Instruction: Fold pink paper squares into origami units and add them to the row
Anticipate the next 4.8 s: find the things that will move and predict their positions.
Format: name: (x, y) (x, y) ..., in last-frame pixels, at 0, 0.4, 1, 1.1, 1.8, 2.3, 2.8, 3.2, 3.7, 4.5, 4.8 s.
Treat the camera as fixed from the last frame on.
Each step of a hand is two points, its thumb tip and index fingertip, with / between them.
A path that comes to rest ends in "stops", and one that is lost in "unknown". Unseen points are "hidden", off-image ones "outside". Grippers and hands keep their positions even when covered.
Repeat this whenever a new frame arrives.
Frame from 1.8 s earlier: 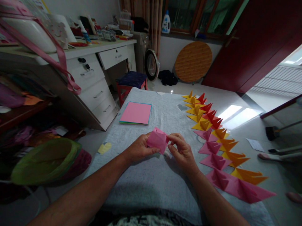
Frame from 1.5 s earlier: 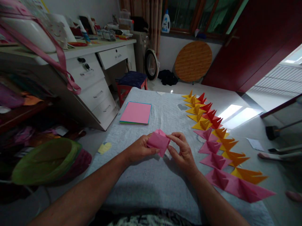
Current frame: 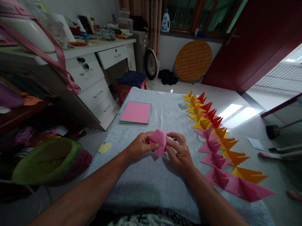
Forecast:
partly folded pink origami paper: (159, 142) (158, 139) (159, 138) (159, 137) (160, 135) (159, 134) (159, 137) (159, 137) (161, 141) (162, 143) (163, 146)
left hand: (162, 147)/(162, 142) (161, 143)/(161, 139) (161, 143)/(160, 143) (161, 143)/(160, 143) (158, 143)/(160, 143) (164, 143)/(156, 125) (167, 145)/(165, 140) (167, 144)/(163, 146) (165, 145)/(161, 149) (167, 146)/(164, 149) (168, 152)/(165, 148)
right hand: (167, 146)/(161, 141) (164, 148)/(161, 140) (165, 147)/(159, 141) (166, 145)/(161, 140) (167, 145)/(163, 143) (169, 143)/(165, 143) (166, 144)/(166, 140) (167, 143)/(165, 146) (168, 143)/(167, 146) (172, 142)/(171, 142) (173, 142)/(171, 143)

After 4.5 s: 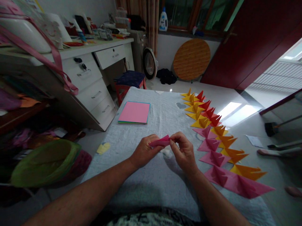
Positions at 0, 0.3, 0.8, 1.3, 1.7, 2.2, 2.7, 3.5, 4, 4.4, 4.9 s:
partly folded pink origami paper: (160, 142) (161, 145) (160, 147) (160, 146) (161, 147) (161, 147) (160, 148) (160, 151) (160, 152) (160, 153) (158, 153)
left hand: (165, 145)/(163, 149) (166, 151)/(164, 147) (165, 154)/(162, 139) (164, 151)/(160, 139) (164, 153)/(161, 137) (163, 149)/(163, 134) (163, 150)/(161, 148) (163, 153)/(158, 151) (165, 155)/(162, 149) (164, 156)/(164, 152) (163, 153)/(161, 153)
right hand: (170, 141)/(169, 141) (172, 141)/(170, 142) (171, 142)/(170, 140) (170, 142)/(169, 142) (170, 141)/(169, 141) (170, 139)/(167, 142) (168, 141)/(165, 141) (167, 142)/(167, 144) (166, 144)/(165, 146) (166, 145)/(163, 145) (164, 147)/(163, 148)

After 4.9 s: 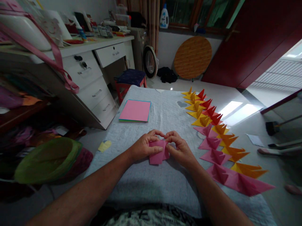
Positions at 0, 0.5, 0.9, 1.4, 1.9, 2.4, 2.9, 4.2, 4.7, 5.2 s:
partly folded pink origami paper: (159, 151) (158, 149) (162, 145) (162, 144) (162, 146) (162, 146) (161, 140) (161, 138) (163, 140) (160, 136)
left hand: (164, 151)/(162, 151) (153, 130)/(160, 138) (160, 150)/(158, 123) (163, 153)/(158, 124) (163, 156)/(159, 127) (163, 156)/(159, 127) (162, 145)/(156, 123) (160, 142)/(161, 142) (165, 147)/(164, 144) (164, 143)/(162, 135)
right hand: (165, 145)/(164, 146) (167, 142)/(165, 145) (172, 139)/(171, 141) (172, 137)/(172, 137) (172, 139)/(173, 138) (172, 139)/(171, 140) (173, 138)/(173, 141) (169, 140)/(170, 141) (175, 137)/(175, 141) (165, 140)/(166, 136)

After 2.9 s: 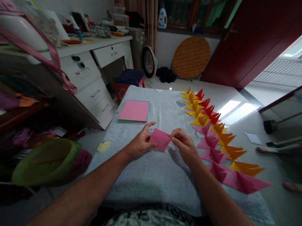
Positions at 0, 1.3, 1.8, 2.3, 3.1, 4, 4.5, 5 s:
left hand: (161, 145)/(155, 123) (158, 142)/(160, 142) (164, 147)/(163, 144) (163, 143)/(161, 135) (160, 140)/(155, 125) (156, 141)/(158, 129) (155, 140)/(160, 132) (156, 140)/(159, 133)
right hand: (171, 137)/(172, 140) (168, 139)/(169, 141) (173, 136)/(173, 141) (164, 140)/(165, 135) (164, 144)/(164, 146) (168, 142)/(167, 133) (169, 142)/(167, 141) (168, 140)/(165, 140)

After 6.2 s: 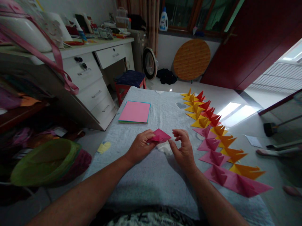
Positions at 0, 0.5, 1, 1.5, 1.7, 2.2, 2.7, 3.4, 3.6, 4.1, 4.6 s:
left hand: (159, 141)/(160, 144) (159, 142)/(160, 141) (160, 143)/(161, 144) (160, 144)/(163, 138) (161, 144)/(163, 136) (162, 145)/(162, 131) (159, 144)/(160, 142) (160, 145)/(162, 145) (160, 146)/(161, 146) (160, 144)/(159, 146) (162, 147)/(163, 147)
right hand: (171, 140)/(172, 132) (172, 138)/(170, 138) (172, 138)/(169, 140) (171, 139)/(167, 140) (170, 140)/(165, 138) (167, 144)/(162, 138) (166, 147)/(162, 136) (169, 141)/(167, 143) (168, 143)/(164, 143) (168, 147)/(163, 145) (166, 145)/(159, 143)

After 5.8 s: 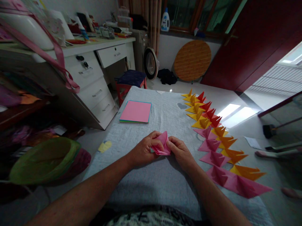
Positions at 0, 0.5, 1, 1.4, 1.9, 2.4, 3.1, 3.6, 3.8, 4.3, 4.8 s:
partly folded pink origami paper: (162, 144) (162, 145) (162, 145) (163, 146) (162, 146) (163, 146) (163, 145) (161, 144) (161, 143) (162, 149) (162, 153)
left hand: (165, 155)/(164, 156) (164, 156)/(162, 156) (163, 155)/(160, 155) (163, 156)/(161, 156) (164, 156)/(161, 156) (165, 157)/(160, 158) (168, 156)/(168, 152) (163, 150)/(165, 153) (162, 150)/(164, 152) (160, 156)/(161, 159) (164, 162)/(164, 163)
right hand: (166, 141)/(166, 148) (168, 140)/(170, 150) (169, 139)/(168, 151) (167, 141)/(168, 151) (167, 142)/(167, 152) (166, 143)/(169, 151) (167, 142)/(166, 147) (164, 144)/(165, 151) (163, 147)/(166, 152) (165, 143)/(166, 150) (167, 145)/(166, 148)

